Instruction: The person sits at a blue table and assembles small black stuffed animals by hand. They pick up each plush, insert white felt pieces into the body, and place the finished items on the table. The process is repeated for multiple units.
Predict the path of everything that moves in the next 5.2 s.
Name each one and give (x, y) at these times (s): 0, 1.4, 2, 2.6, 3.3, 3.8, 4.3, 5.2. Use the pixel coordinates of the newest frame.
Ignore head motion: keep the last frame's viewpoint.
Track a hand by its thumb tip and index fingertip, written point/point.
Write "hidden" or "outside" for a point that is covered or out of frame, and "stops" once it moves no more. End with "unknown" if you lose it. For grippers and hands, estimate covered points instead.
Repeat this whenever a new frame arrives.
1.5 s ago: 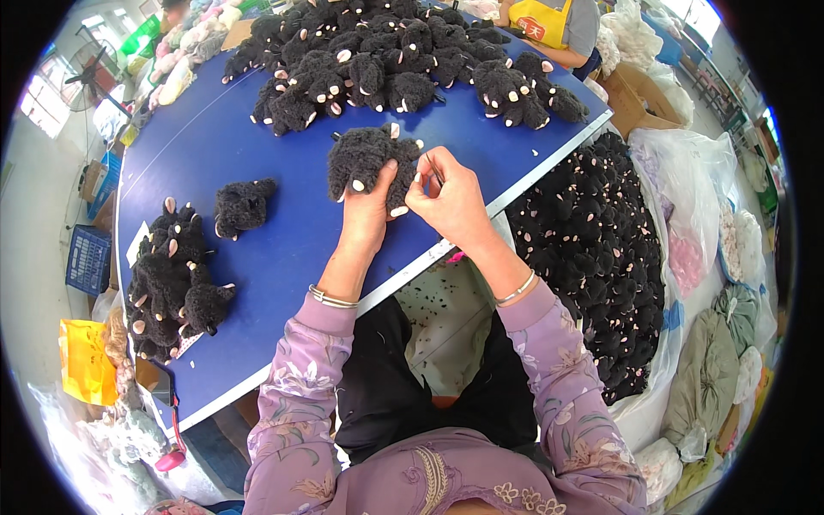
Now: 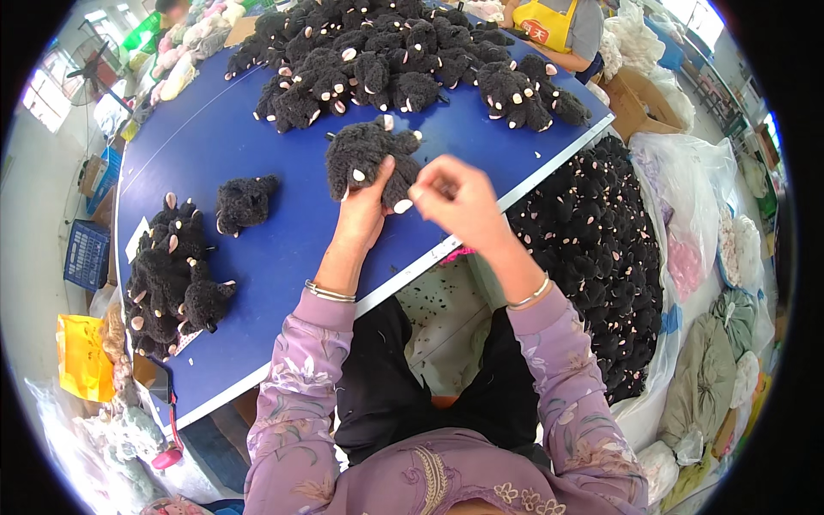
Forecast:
black plush animal: (371, 161) (437, 170) (419, 174) (415, 189) (690, 209) hidden hidden hidden
thread snips with pink cord: (445, 188) (503, 155) (492, 156) (478, 165) (557, 162) (536, 140) stops
left hand: (391, 160)/(391, 149) (407, 167)/(411, 157) (364, 160)/(374, 164) (375, 165)/(386, 168) (392, 161)/(408, 179) outside outside (305, 207)/(298, 172)
right hand: (421, 184)/(431, 186) (479, 150)/(476, 160) (466, 155)/(466, 167) (455, 168)/(446, 171) (567, 134)/(557, 138) (517, 133)/(514, 143) stops

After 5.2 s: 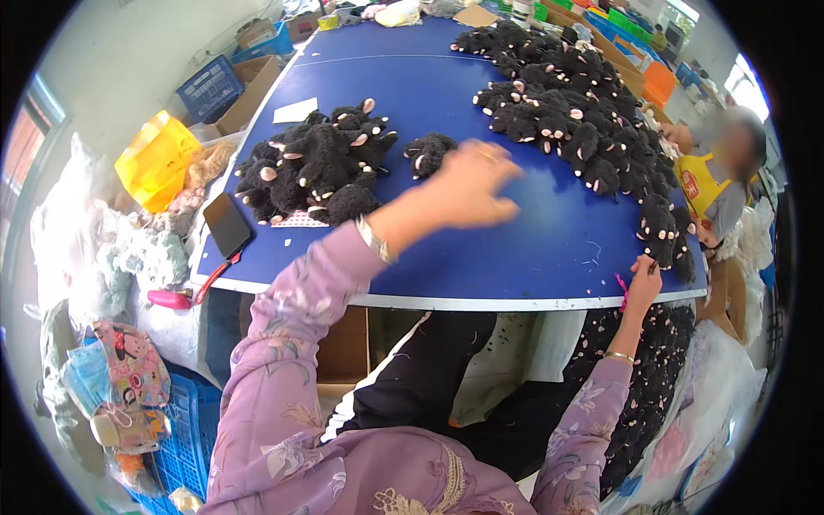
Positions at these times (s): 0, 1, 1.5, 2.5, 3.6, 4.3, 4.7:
thread snips with pink cord: (651, 268) (649, 271) (648, 273) (639, 278) (665, 291) (638, 285) (652, 278)
black plush animal: (429, 154) (290, 143) hidden hidden hidden hidden hidden
bunch of black plush animals: (551, 125) (551, 125) (551, 125) (563, 200) (604, 203) stops
black plush animal: hidden hidden hidden (614, 238) (681, 247) (602, 255) (598, 251)
black plush animal: hidden hidden hidden (589, 191) (676, 244) stops
black plush animal: hidden hidden hidden (534, 202) (616, 268) stops
left hand: (507, 204)/(517, 175) (275, 144)/(272, 128) (483, 52)/(468, 39) (567, 155)/(561, 148) (578, 227)/(584, 206) (593, 268)/(603, 249) (592, 253)/(599, 239)
right hand: (644, 256)/(638, 260) (643, 258)/(637, 262) (644, 262)/(633, 266) (635, 259)/(644, 255) (662, 267)/(656, 271) (626, 268)/(632, 253) (646, 259)/(637, 252)

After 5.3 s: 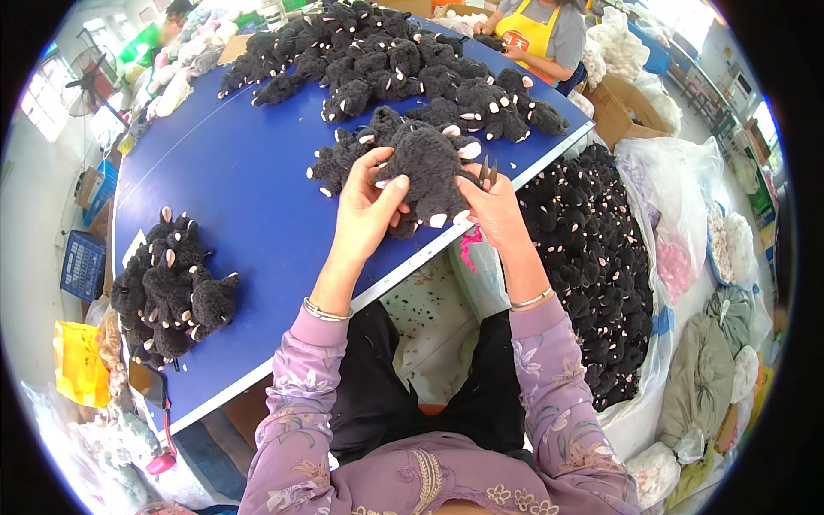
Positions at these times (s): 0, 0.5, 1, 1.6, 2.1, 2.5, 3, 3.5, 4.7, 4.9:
thread snips with pink cord: (488, 178) (489, 178) (492, 182) (487, 184) (476, 173) (452, 172) (493, 168) (454, 194) (425, 209) (424, 213)
black plush animal: (426, 176) (430, 183) (396, 176) (399, 176) (626, 208) hidden hidden hidden hidden hidden
black plush animal: (431, 134) (431, 134) (431, 134) (431, 134) (431, 134) (404, 147) (425, 131) (340, 151) (314, 165) (313, 167)
left hand: (403, 179)/(390, 152) (399, 175)/(411, 168) (380, 177)/(385, 165) (370, 164)/(378, 159) (343, 159)/(353, 158) (393, 174)/(400, 182) (408, 188)/(414, 190) (380, 164)/(388, 163) (385, 161)/(383, 151) (383, 161)/(382, 151)
right hand: (454, 180)/(448, 178) (452, 188)/(449, 176) (456, 179)/(455, 173) (451, 189)/(460, 184) (453, 174)/(462, 163) (426, 180)/(441, 168) (464, 167)/(459, 159) (421, 193)/(423, 181) (398, 208)/(410, 195) (403, 215)/(415, 204)

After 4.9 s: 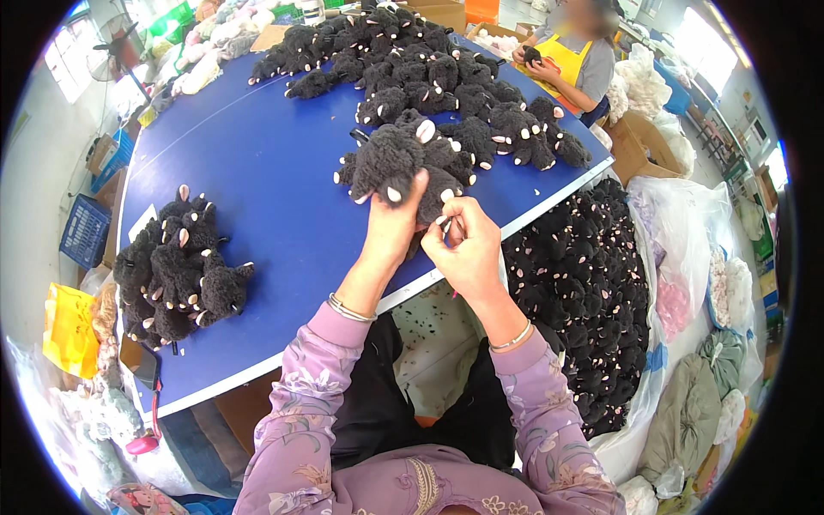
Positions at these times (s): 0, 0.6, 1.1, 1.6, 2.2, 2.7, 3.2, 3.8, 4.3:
thread snips with pink cord: (453, 228) (517, 198) (524, 195) (524, 191) (503, 209) (512, 196) (522, 196) (516, 196) (492, 213)
black plush animal: (402, 169) (460, 214) (457, 200) (475, 219) (457, 207) (477, 214) (493, 225) (473, 213) (454, 197)
left hand: (420, 171)/(418, 162) (465, 224)/(467, 208) (427, 182)/(441, 177) (450, 201)/(459, 201) (433, 191)/(431, 185) (431, 194)/(451, 197) (471, 270)/(472, 274) (463, 236)/(467, 215) (424, 188)/(439, 188)
right hand: (433, 228)/(447, 218) (488, 196)/(487, 187) (491, 193)/(488, 190) (503, 187)/(493, 187) (477, 210)/(474, 201) (491, 193)/(480, 189) (499, 198)/(496, 202) (495, 190)/(490, 195) (462, 223)/(468, 200)

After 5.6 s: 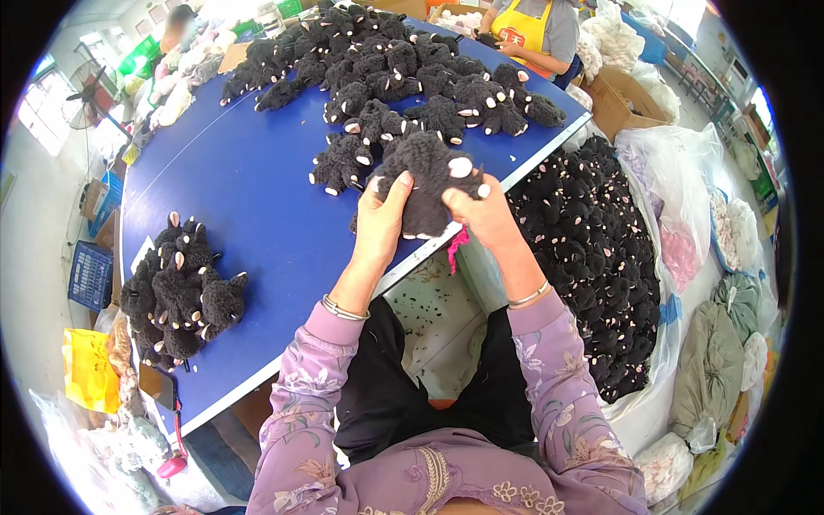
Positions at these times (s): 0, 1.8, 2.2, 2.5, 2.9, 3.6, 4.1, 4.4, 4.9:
thread snips with pink cord: (469, 202) (483, 178) (486, 170) (471, 171) (470, 170) (472, 173) (471, 172) (571, 173) (448, 184)
black plush animal: (429, 180) (437, 188) (440, 188) (444, 208) (435, 202) (433, 206) (435, 209) (609, 132) hidden
left hand: (401, 173)/(407, 167) (428, 199)/(421, 192) (435, 198)/(432, 176) (453, 217)/(450, 189) (428, 206)/(431, 178) (417, 210)/(431, 177) (430, 220)/(441, 193) (341, 155)/(342, 144) (399, 201)/(379, 168)
right hand: (445, 194)/(438, 185) (459, 174)/(462, 166) (457, 169)/(447, 167) (448, 172)/(442, 173) (447, 166)/(436, 170) (448, 173)/(439, 171) (449, 171)/(440, 176) (609, 150)/(587, 141) (426, 188)/(431, 193)

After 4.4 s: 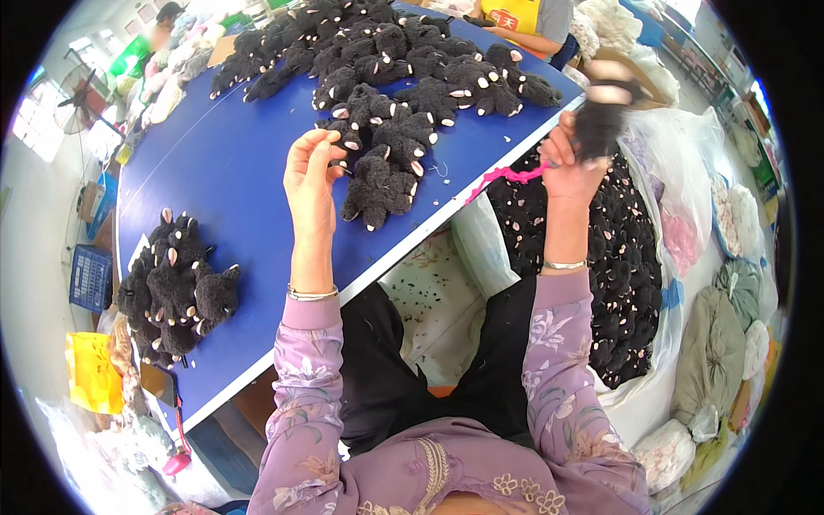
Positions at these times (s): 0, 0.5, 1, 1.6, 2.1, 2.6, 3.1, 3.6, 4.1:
thread snips with pink cord: (564, 152) (437, 168) (455, 163) (443, 176) (440, 178) (412, 174) (414, 174) (416, 174) (445, 163)
black plush animal: (379, 188) (379, 181) (393, 171) (388, 179) (386, 180) (374, 173) (383, 176) (386, 176) (391, 177)
left hand: (324, 143)/(325, 132) (386, 187)/(366, 154) (363, 147)/(369, 138) (378, 158)/(380, 153) (373, 157)/(377, 151) (358, 154)/(362, 147) (370, 156)/(374, 148) (375, 158)/(378, 153) (379, 157)/(383, 155)
right hand: (603, 127)/(579, 119) (414, 172)/(420, 177) (425, 167)/(421, 163) (417, 176)/(420, 171) (415, 178)/(417, 173) (418, 189)/(423, 193) (414, 179)/(420, 181) (414, 177)/(422, 183) (434, 157)/(431, 162)

